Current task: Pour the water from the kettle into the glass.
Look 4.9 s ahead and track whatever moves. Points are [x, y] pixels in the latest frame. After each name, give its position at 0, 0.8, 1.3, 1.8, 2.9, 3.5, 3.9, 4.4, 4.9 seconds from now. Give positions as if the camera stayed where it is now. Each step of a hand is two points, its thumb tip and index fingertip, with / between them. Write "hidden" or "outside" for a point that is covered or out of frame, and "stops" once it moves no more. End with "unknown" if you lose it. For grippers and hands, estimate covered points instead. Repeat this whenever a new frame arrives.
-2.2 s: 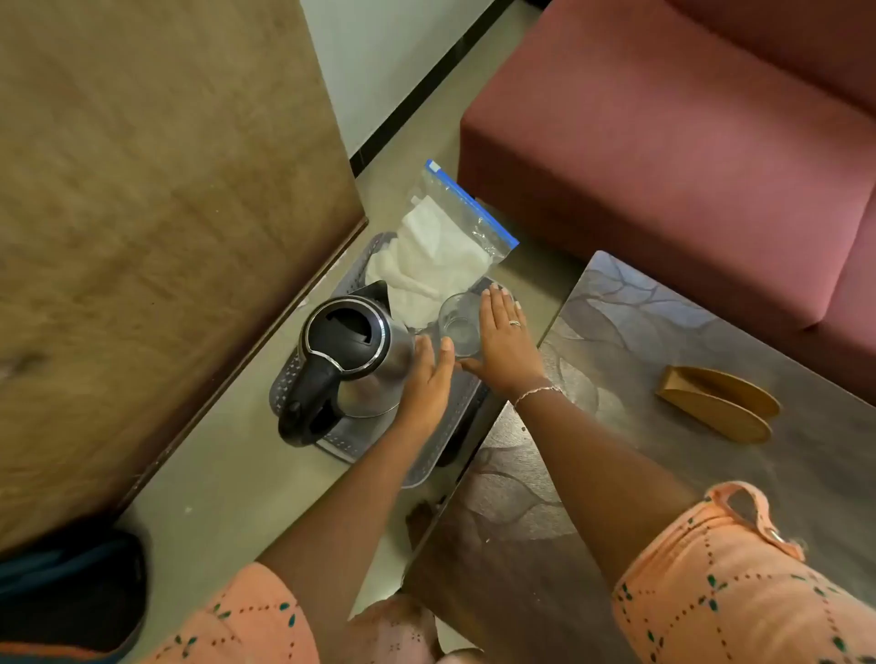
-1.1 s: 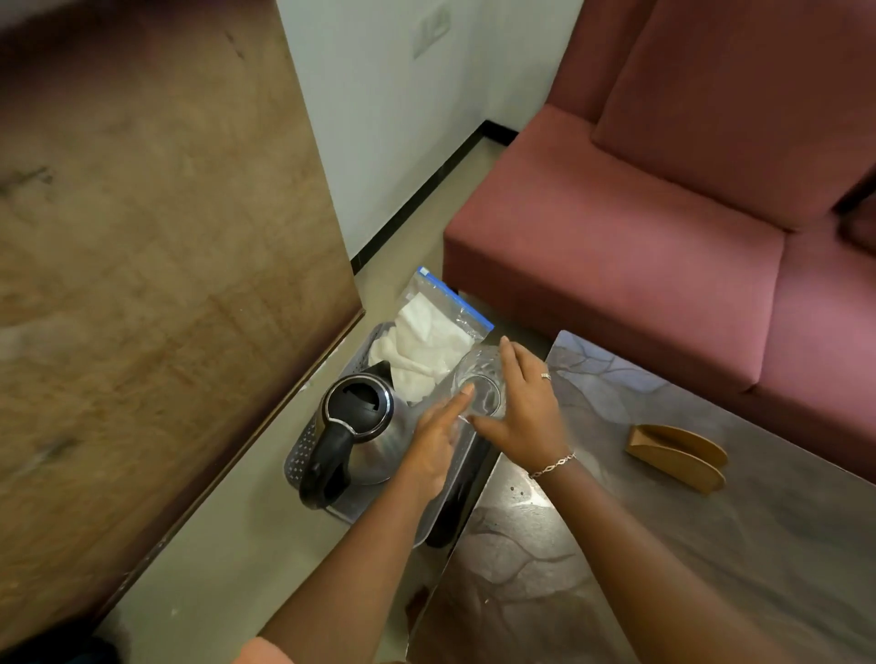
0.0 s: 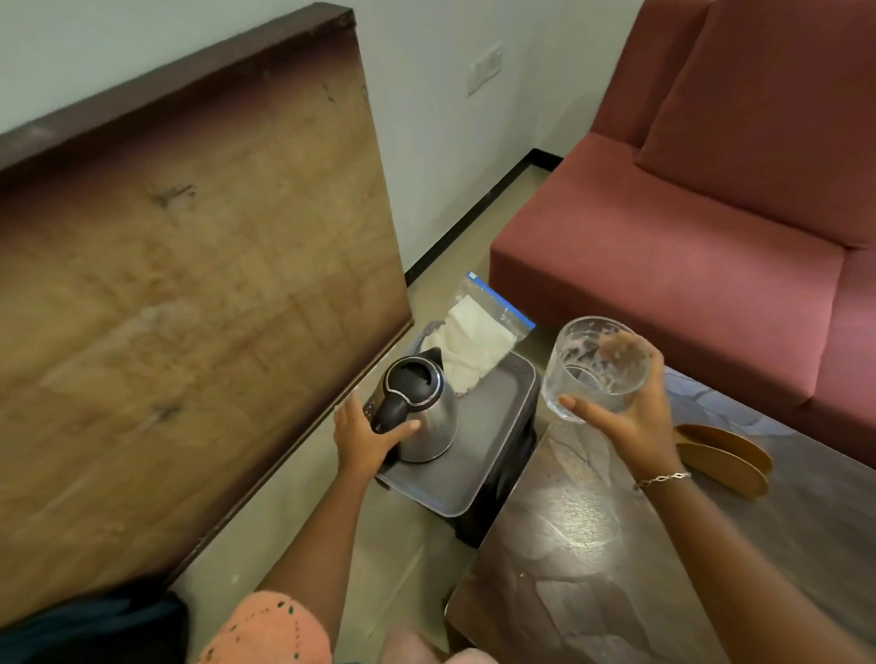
steel kettle with black handle: [418, 408] [423, 411] [475, 414] [653, 387] [844, 462] [850, 471] [864, 463] [867, 466] [874, 475]
clear drinking glass: [594, 370] [624, 375] [716, 431] outside outside outside outside outside outside
left hand: [421, 426]/[356, 397] [387, 456]/[386, 426] [430, 419]/[428, 390] [664, 316]/[663, 306] outside outside outside outside outside
right hand: [566, 398]/[608, 334] [590, 406]/[642, 340] [676, 468]/[736, 387] [852, 578]/outside outside outside outside outside outside

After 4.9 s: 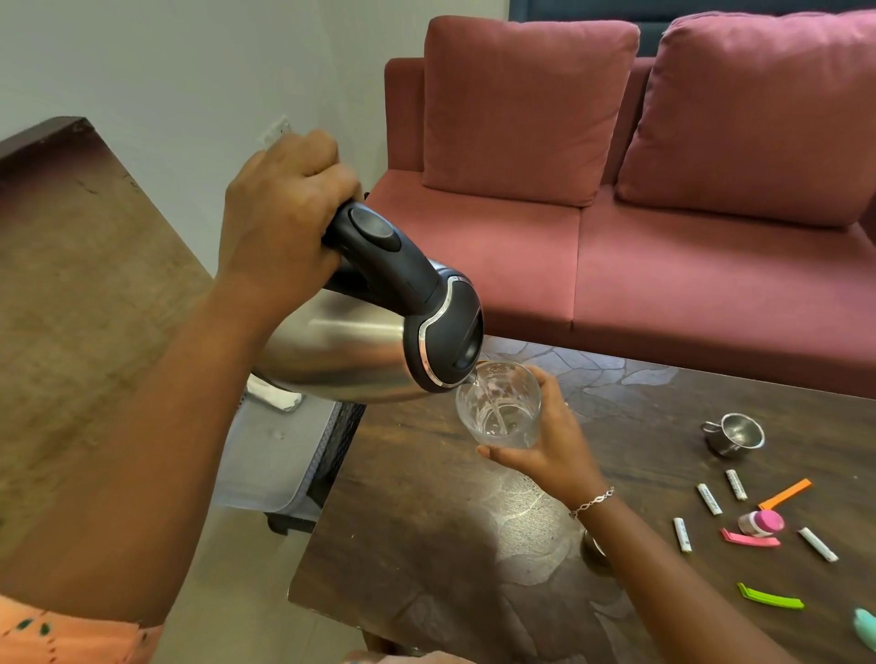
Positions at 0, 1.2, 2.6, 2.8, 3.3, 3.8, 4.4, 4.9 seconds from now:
clear drinking glass: [498, 405] [500, 414] [500, 421] stops
left hand: [334, 205]/[335, 203] [344, 203]/[345, 203] [359, 202]/[351, 206] [364, 202]/[353, 209] [367, 202]/[356, 213] [367, 208]/[361, 216] [376, 214]/[373, 218] [389, 214]/[381, 219]
right hand: [473, 449]/[510, 370] [478, 460]/[511, 379] [476, 465]/[510, 384] stops

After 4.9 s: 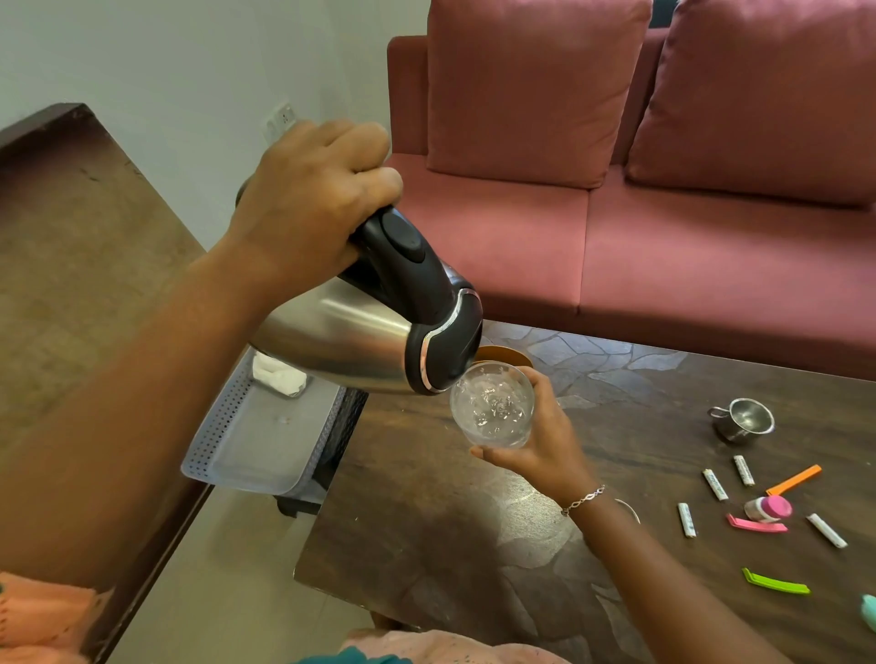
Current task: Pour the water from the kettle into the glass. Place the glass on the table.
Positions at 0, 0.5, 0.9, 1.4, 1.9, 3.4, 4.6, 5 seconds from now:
steel kettle with black handle: [371, 319] [369, 312] [345, 304] [280, 336] [232, 375] [241, 415] [235, 421] [235, 421]
clear drinking glass: [493, 405] [492, 399] [490, 374] [447, 356] [343, 338] [257, 316] [404, 343] [491, 359]
left hand: [376, 190]/[368, 197] [361, 189]/[355, 193] [288, 199]/[297, 195] [156, 259]/[163, 247] [153, 384]/[142, 359] [211, 443]/[195, 444] [376, 342]/[397, 358] [464, 356]/[473, 369]
right hand: [468, 449]/[503, 371] [466, 442]/[504, 363] [459, 417]/[501, 339] [410, 402]/[456, 320] [302, 380]/[348, 304] [207, 350]/[269, 288] [364, 381]/[410, 310] [458, 392]/[511, 312]

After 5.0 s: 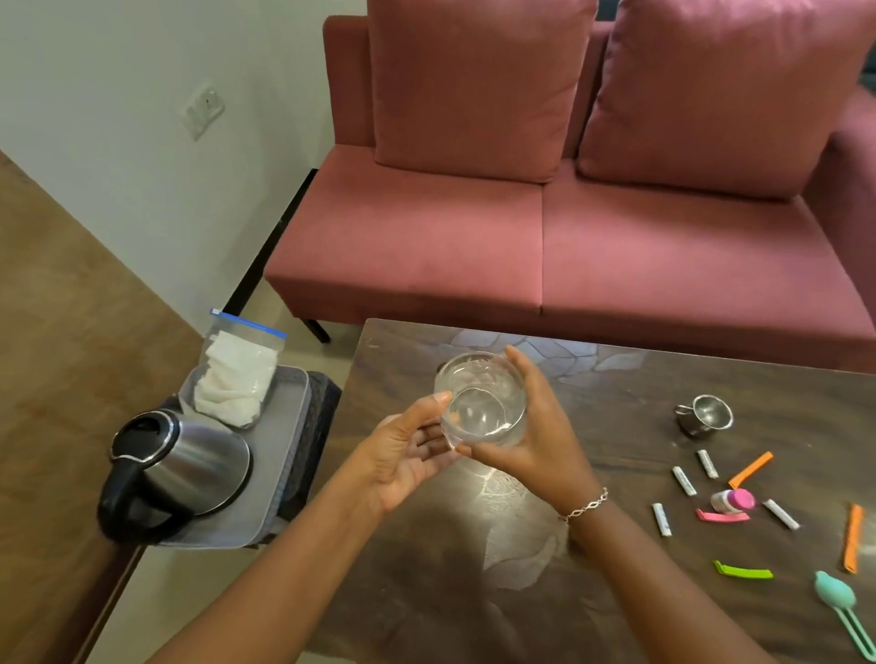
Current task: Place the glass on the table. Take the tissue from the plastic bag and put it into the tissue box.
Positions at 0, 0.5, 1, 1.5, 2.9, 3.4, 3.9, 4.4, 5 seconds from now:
clear drinking glass: [480, 401] [540, 408] [577, 404] [565, 404] [572, 406] stops
clear zip bag of tissues: [237, 371] [237, 371] [237, 371] [237, 371] [237, 371] [237, 371] [228, 358] [210, 353] [254, 352]
left hand: [454, 408]/[460, 412] [557, 405]/[523, 405] [536, 435]/[527, 366] [523, 436]/[518, 376] [332, 437]/[304, 383] [227, 376]/[208, 368] [201, 372]/[201, 371] [164, 374]/[162, 365] [203, 347]/[191, 325]
right hand: [450, 450]/[499, 348] [537, 434]/[550, 355] [570, 422]/[585, 373] [559, 420]/[576, 377] [382, 411]/[402, 362] [284, 388]/[307, 356] [261, 352]/[287, 347] [223, 340]/[227, 342] [308, 314]/[303, 315]

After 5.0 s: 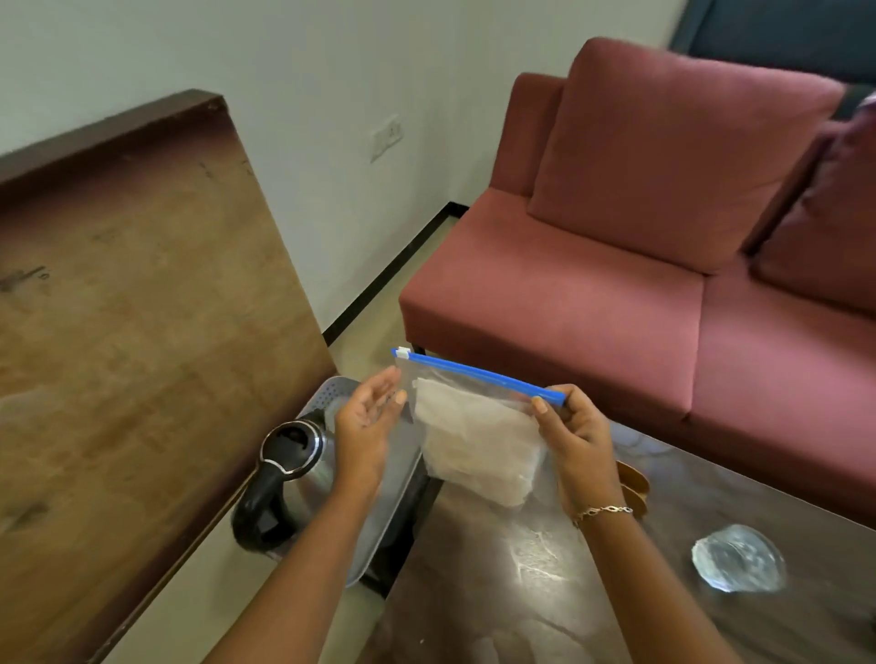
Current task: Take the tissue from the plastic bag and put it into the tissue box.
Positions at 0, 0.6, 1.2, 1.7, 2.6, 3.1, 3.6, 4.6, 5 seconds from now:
clear zip bag of tissues: [476, 431] [634, 527] [667, 567] [698, 585] [740, 586] [756, 597] [766, 617] [714, 654] [708, 595]
left hand: [403, 396]/[394, 368] [568, 438]/[571, 443] [692, 503]/[718, 515] [760, 534]/[752, 542] [787, 555]/[777, 534] [778, 550]/[790, 563] [758, 561]/[780, 583] [778, 539]/[750, 543] [707, 533]/[764, 560]
right hand: [532, 401]/[531, 404] [767, 501]/[764, 499] [702, 510]/[694, 485] [801, 557]/[761, 530] [867, 525]/outside outside [866, 540]/[866, 540] [820, 594]/[813, 620] [832, 600]/[822, 629]

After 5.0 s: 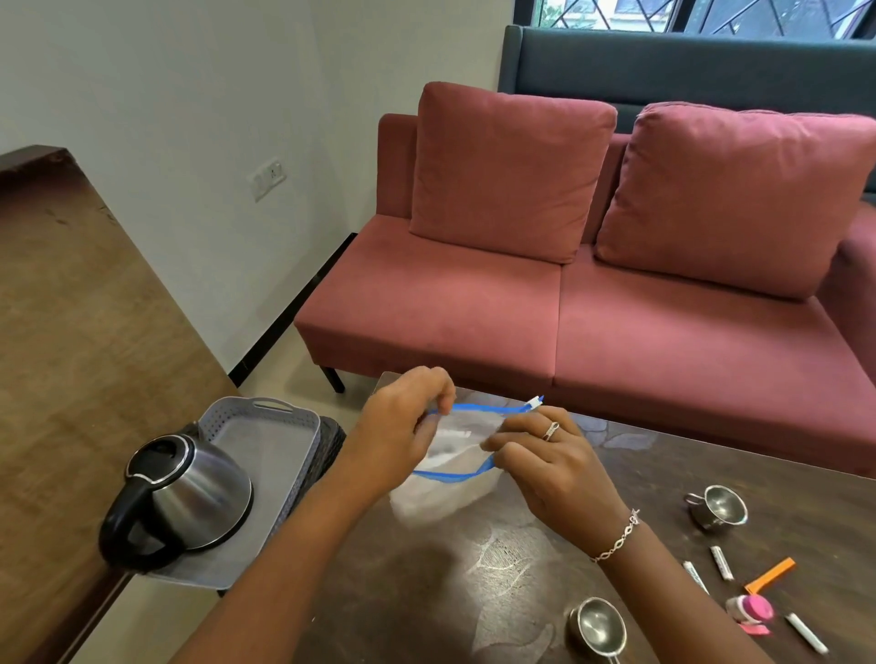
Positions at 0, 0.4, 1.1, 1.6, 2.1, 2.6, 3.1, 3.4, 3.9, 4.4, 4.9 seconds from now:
clear zip bag of tissues: [449, 463] [464, 437] [451, 475] [453, 482] [435, 474] [428, 485] [365, 605] [347, 635] [366, 571] stops
white tissue sheet: hidden hidden [454, 429] [462, 427] [510, 350] [451, 346] [416, 597] [413, 610] [451, 516] [434, 479] [390, 472]
left hand: [427, 411]/[447, 413] [425, 421]/[464, 408] [425, 430]/[467, 413] [435, 425]/[466, 414] [455, 438]/[452, 424] [400, 443]/[441, 424] [363, 554]/[387, 563] [350, 582]/[364, 580] [371, 518]/[372, 499] [395, 477]/[397, 464] [375, 440]/[376, 444]
right hand: [502, 434]/[502, 457] [496, 436]/[482, 452] [477, 472]/[476, 479] [484, 392]/[466, 392] [570, 256]/[545, 265] [461, 405]/[473, 359] [417, 566]/[414, 556] [408, 577]/[412, 562] [457, 498]/[442, 486] [446, 447]/[439, 442] [495, 464]/[494, 440]

